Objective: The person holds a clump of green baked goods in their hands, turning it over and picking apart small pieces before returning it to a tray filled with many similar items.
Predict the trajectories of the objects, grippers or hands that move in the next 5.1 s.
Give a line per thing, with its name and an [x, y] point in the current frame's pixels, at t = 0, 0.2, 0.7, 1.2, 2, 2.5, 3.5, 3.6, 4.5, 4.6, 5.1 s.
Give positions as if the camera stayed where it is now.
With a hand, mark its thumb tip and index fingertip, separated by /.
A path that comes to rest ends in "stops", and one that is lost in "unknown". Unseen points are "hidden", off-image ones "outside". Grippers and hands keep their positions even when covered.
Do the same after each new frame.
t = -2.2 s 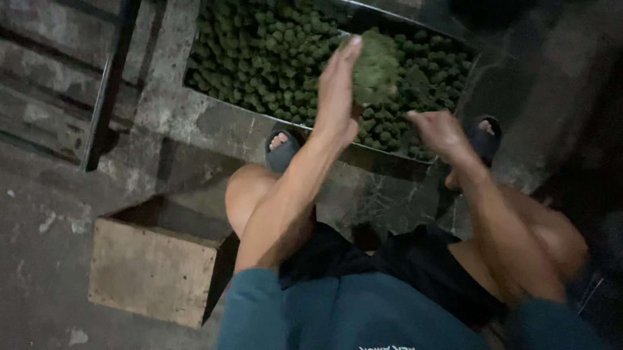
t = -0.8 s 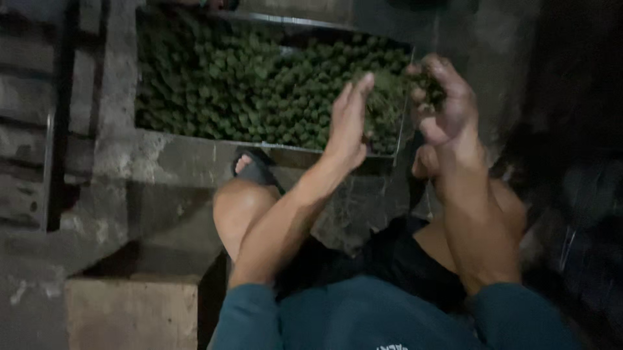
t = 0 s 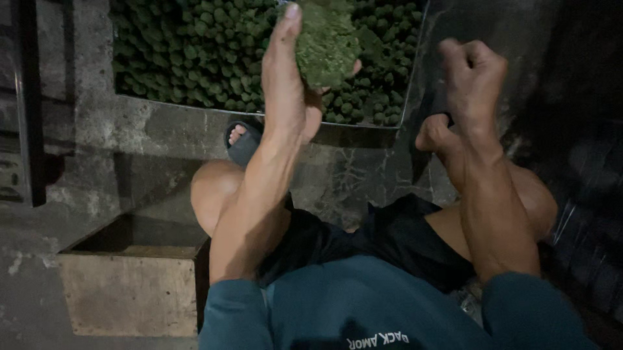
large clump of green dough: [326, 44] [335, 50] [350, 52] [301, 42] [265, 41] [369, 78] [378, 60] [372, 62] [381, 85] [385, 85] [372, 80]
small green dough piece: hidden hidden hidden hidden hidden hidden hidden hidden [434, 71] [475, 62] hidden
left hand: [287, 25]/[316, 2] [297, 31]/[315, 4] [311, 28]/[321, 1] [253, 24]/outside [215, 36]/outside [340, 56]/[363, 51] [350, 34]/[394, 36] [345, 36]/[379, 36] [383, 73]/[387, 64] [381, 75]/[386, 64] [364, 70]/[340, 57]
right hand: [448, 47]/[447, 62] [487, 30]/[471, 64] [510, 26]/[486, 70] [486, 37]/[463, 64] [377, 86]/[376, 73] [375, 111]/[398, 58] [469, 28]/[462, 61] [464, 39]/[465, 68] [444, 74]/[432, 64] [498, 36]/[467, 34] [501, 39]/[474, 80]

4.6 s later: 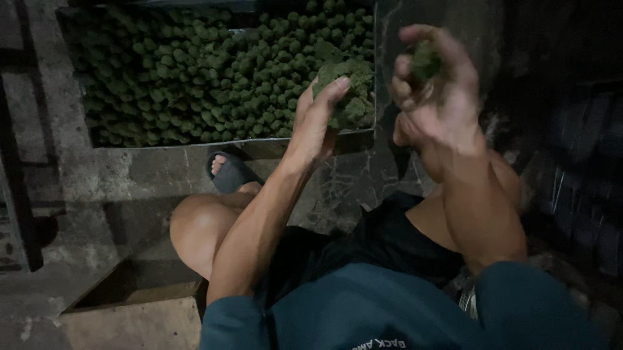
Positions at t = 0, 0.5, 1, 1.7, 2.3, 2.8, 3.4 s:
large clump of green dough: [348, 92] [337, 88] [305, 74] [225, 54] [226, 64] [354, 98] [348, 92]
small green dough piece: [423, 62] hidden hidden [390, 84] hidden hidden hidden
left hand: [341, 84]/[347, 72] [325, 81]/[304, 69] [283, 59]/[290, 42] [173, 53]/[205, 22] [187, 59]/[215, 36] [359, 88]/[343, 78] [338, 81]/[339, 68]
right hand: [440, 36]/[411, 37] [446, 36]/[430, 78] [451, 26]/[439, 70] [392, 58]/[386, 73] [361, 72]/[359, 68] [365, 118]/[360, 83] [374, 83]/[365, 59]

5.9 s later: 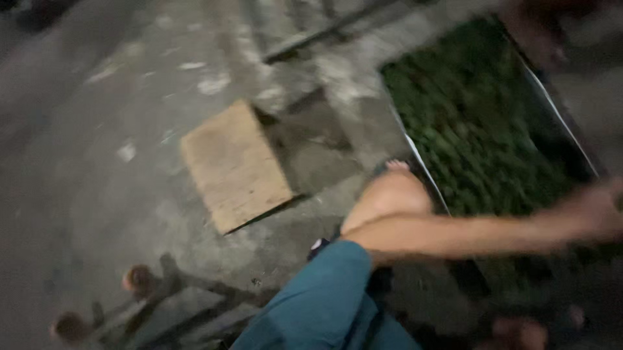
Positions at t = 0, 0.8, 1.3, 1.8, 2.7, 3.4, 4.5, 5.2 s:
large clump of green dough: hidden outside [618, 223] [613, 214] [598, 226] [581, 229] [611, 231] [621, 207]
right hand: [619, 212]/[604, 215] outside outside outside [576, 249]/outside [603, 253]/[620, 242] outside outside

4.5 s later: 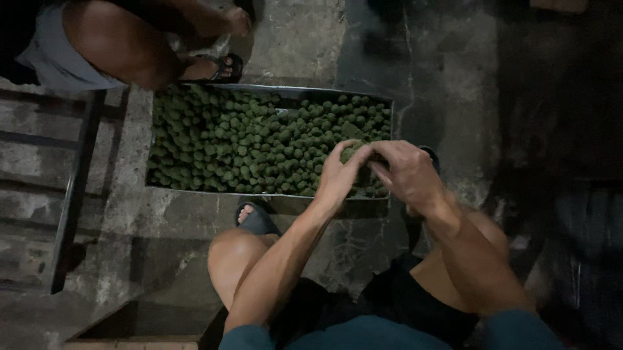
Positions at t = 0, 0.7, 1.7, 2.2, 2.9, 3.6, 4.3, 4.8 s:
large clump of green dough: [356, 157] [340, 151] [344, 155] [343, 152] [273, 143] [364, 168] [365, 168] [354, 164]
left hand: [366, 149]/[359, 142] [330, 134]/[337, 125] [340, 138]/[338, 128] [331, 135]/[333, 126] [252, 132]/[264, 122] [356, 150]/[363, 147] stops
right hand: [370, 163]/[372, 144] [445, 119]/[432, 138] [428, 123]/[421, 124] [421, 127]/[414, 133] [361, 161]/[362, 149] [374, 173]/[374, 145] [386, 162]/[390, 140] [384, 153]/[381, 143]

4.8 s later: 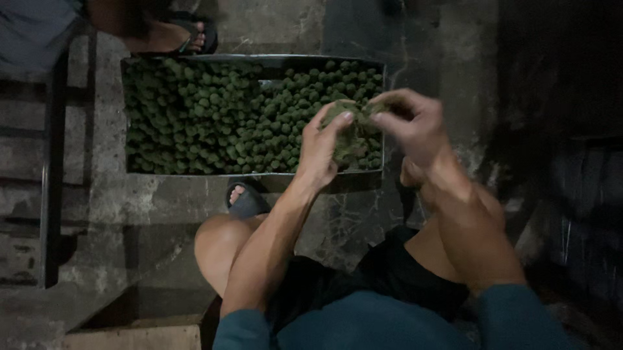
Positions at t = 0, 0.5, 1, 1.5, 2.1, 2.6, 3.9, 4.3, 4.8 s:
large clump of green dough: [345, 130] [329, 117] [371, 145] [361, 132] [316, 103] [297, 95] [317, 121] [342, 136] [336, 136]
left hand: [348, 114]/[352, 105] [322, 100]/[331, 83] [378, 134]/[376, 105] [366, 123]/[366, 106] [304, 95]/[308, 75] [270, 90]/[287, 74] [309, 107]/[313, 90] [333, 115]/[333, 109] [325, 114]/[339, 112]
right hand: [376, 115]/[372, 104] [448, 64]/[435, 99] [396, 128]/[398, 107] [401, 113]/[400, 100] [456, 80]/[444, 111] [473, 73]/[457, 82] [385, 145]/[396, 146] [352, 146]/[357, 108] [347, 146]/[344, 123]

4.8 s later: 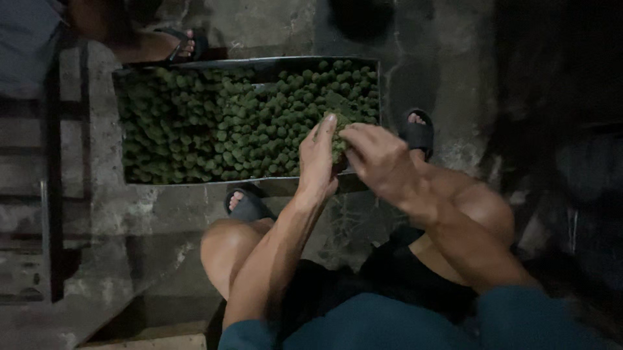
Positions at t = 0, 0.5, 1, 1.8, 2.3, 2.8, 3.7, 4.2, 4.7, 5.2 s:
large clump of green dough: [338, 139] [342, 141] [303, 113] [344, 137] [338, 134] [345, 134] [333, 119] [318, 123] [267, 118] [326, 138]
left hand: [326, 117]/[339, 114] [326, 117]/[342, 116] [282, 95]/[305, 89] [352, 130]/[349, 125] [339, 121]/[324, 108] [353, 128]/[349, 119] [338, 116]/[320, 100] [316, 119]/[298, 104] [254, 112]/[264, 97] [316, 126]/[308, 119]
right hand: [349, 149]/[345, 126] [391, 102]/[388, 109] [419, 96]/[413, 101] [359, 146]/[355, 121] [409, 97]/[401, 99] [370, 133]/[369, 119] [434, 73]/[424, 110] [430, 70]/[423, 98] [384, 137]/[392, 156] [355, 138]/[352, 109]

